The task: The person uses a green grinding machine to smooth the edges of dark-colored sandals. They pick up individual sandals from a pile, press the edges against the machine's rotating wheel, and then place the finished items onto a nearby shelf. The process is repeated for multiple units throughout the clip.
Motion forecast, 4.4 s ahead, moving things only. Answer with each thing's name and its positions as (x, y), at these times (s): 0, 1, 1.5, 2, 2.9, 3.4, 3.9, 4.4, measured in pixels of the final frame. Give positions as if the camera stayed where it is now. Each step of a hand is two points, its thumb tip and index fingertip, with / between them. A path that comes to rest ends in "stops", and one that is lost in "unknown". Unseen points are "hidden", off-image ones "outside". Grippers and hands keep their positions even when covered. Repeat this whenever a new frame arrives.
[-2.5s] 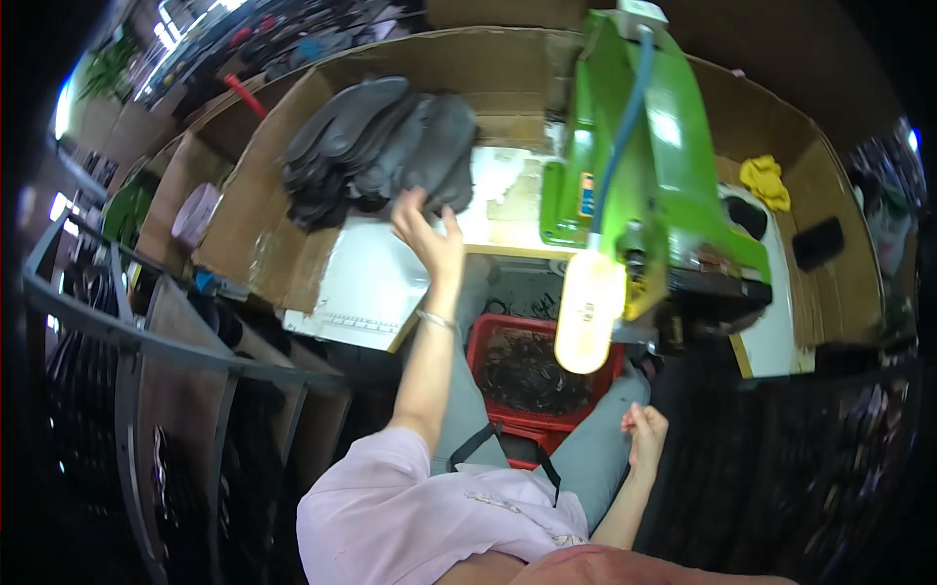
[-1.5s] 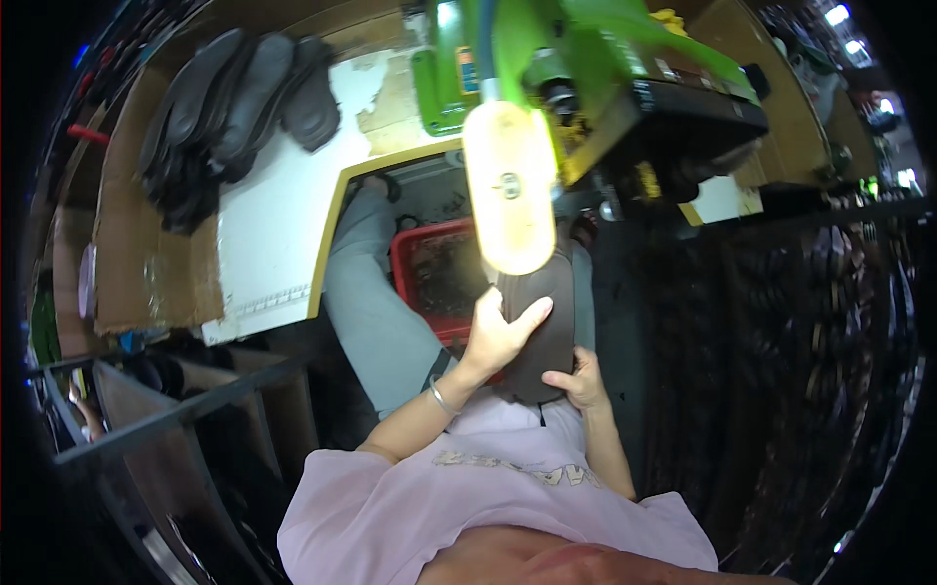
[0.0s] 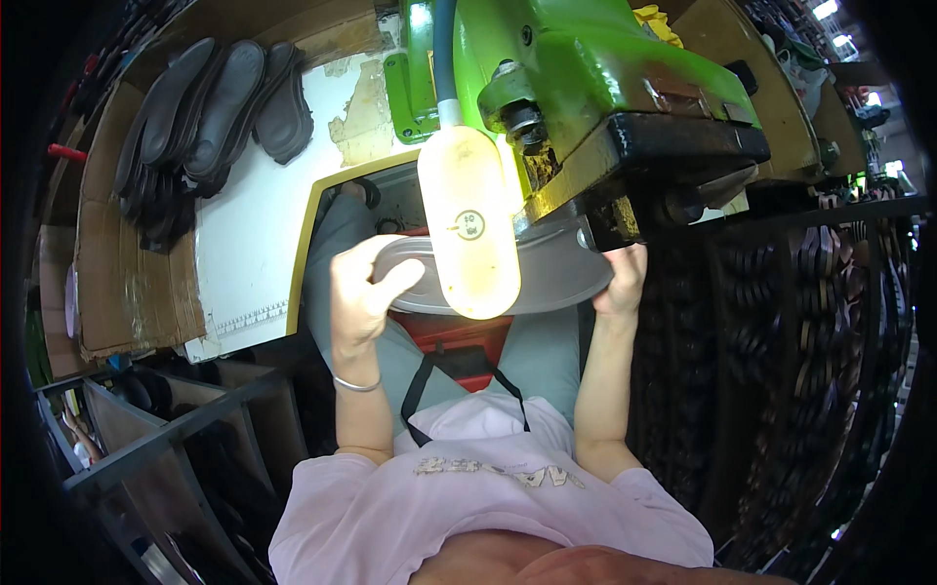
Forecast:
dark sandal sole: (495, 273) (529, 323) (534, 284) (479, 282) (446, 294) (476, 317) (566, 278) (471, 292)
left hand: (413, 268)/(412, 246) (499, 273)/(494, 261) (447, 283)/(433, 248) (394, 293)/(382, 279) (348, 291)/(346, 290) (431, 347)/(422, 333) (516, 262)/(500, 231) (373, 283)/(363, 292)
right hand: (603, 238)/(601, 213) (510, 381)/(516, 350) (617, 285)/(620, 267) (576, 261)/(578, 246) (531, 258)/(527, 248) (526, 271)/(537, 265) (673, 273)/(662, 273) (560, 257)/(556, 240)

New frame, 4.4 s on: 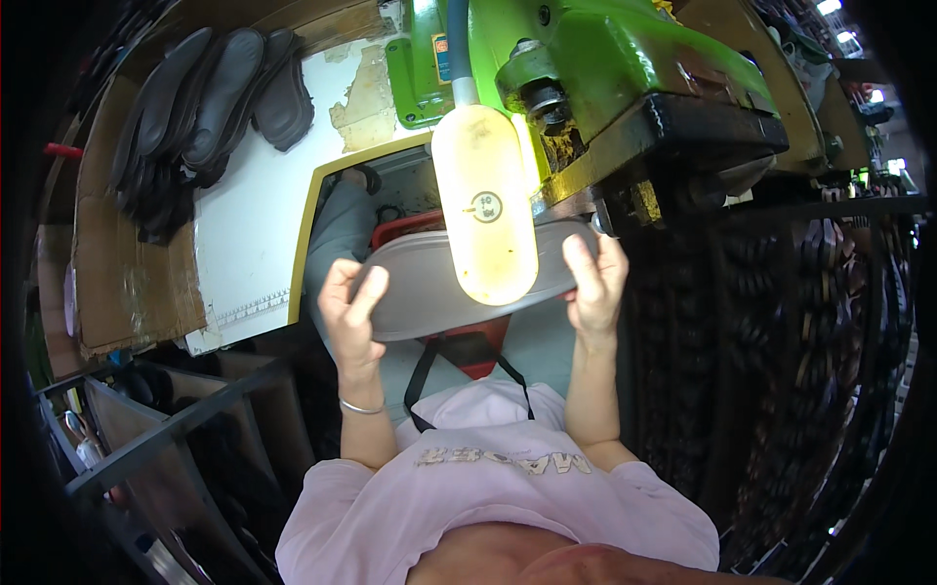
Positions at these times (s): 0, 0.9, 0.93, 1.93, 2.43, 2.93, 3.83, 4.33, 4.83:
dark sandal sole: (480, 278) (571, 266) (569, 267) (499, 271) (521, 289) (496, 311) (571, 38) hidden hidden
dark sandal sole: hidden hidden hidden hidden hidden hidden hidden (274, 141) (259, 210)
left hand: (379, 269)/(368, 277) (523, 246)/(518, 247) (514, 252)/(511, 250) (486, 278)/(478, 256) (511, 261)/(505, 250) (469, 281)/(465, 276) (298, 149)/(263, 143) (276, 194)/(256, 186) (234, 286)/(218, 287)
right hand: (570, 242)/(565, 225) (679, 242)/(670, 230) (677, 240)/(668, 229) (535, 285)/(554, 247) (563, 247)/(561, 237) (505, 283)/(511, 257) (578, 73)/(566, 74) (567, 202)/(553, 192) (468, 264)/(451, 262)

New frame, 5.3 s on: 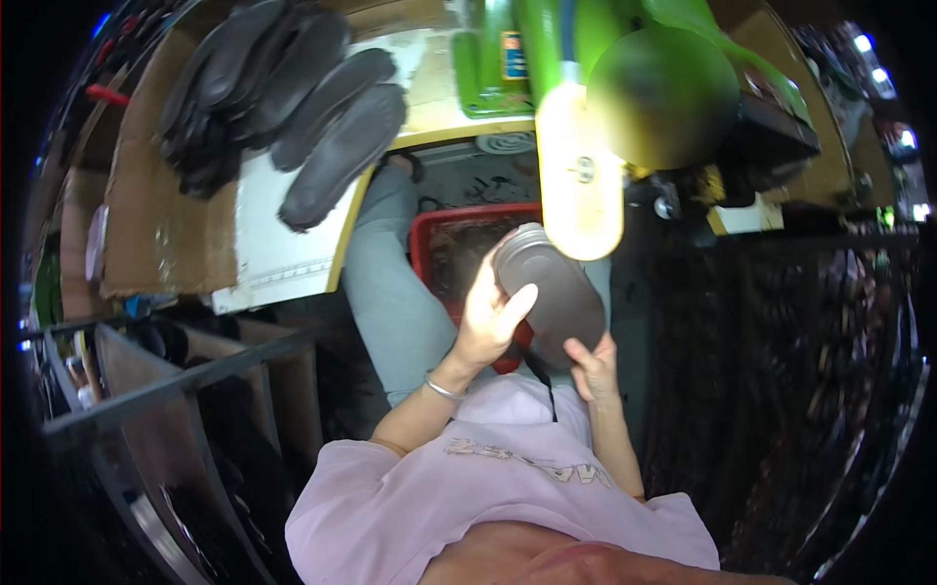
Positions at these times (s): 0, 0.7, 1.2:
dark sandal sole: (552, 297) (599, 293) (586, 258)
left hand: (537, 297)/(523, 238) (554, 260)/(548, 243) (507, 250)/(504, 225)
right hand: (568, 342)/(576, 314) (621, 356)/(636, 316) (670, 265)/(679, 241)

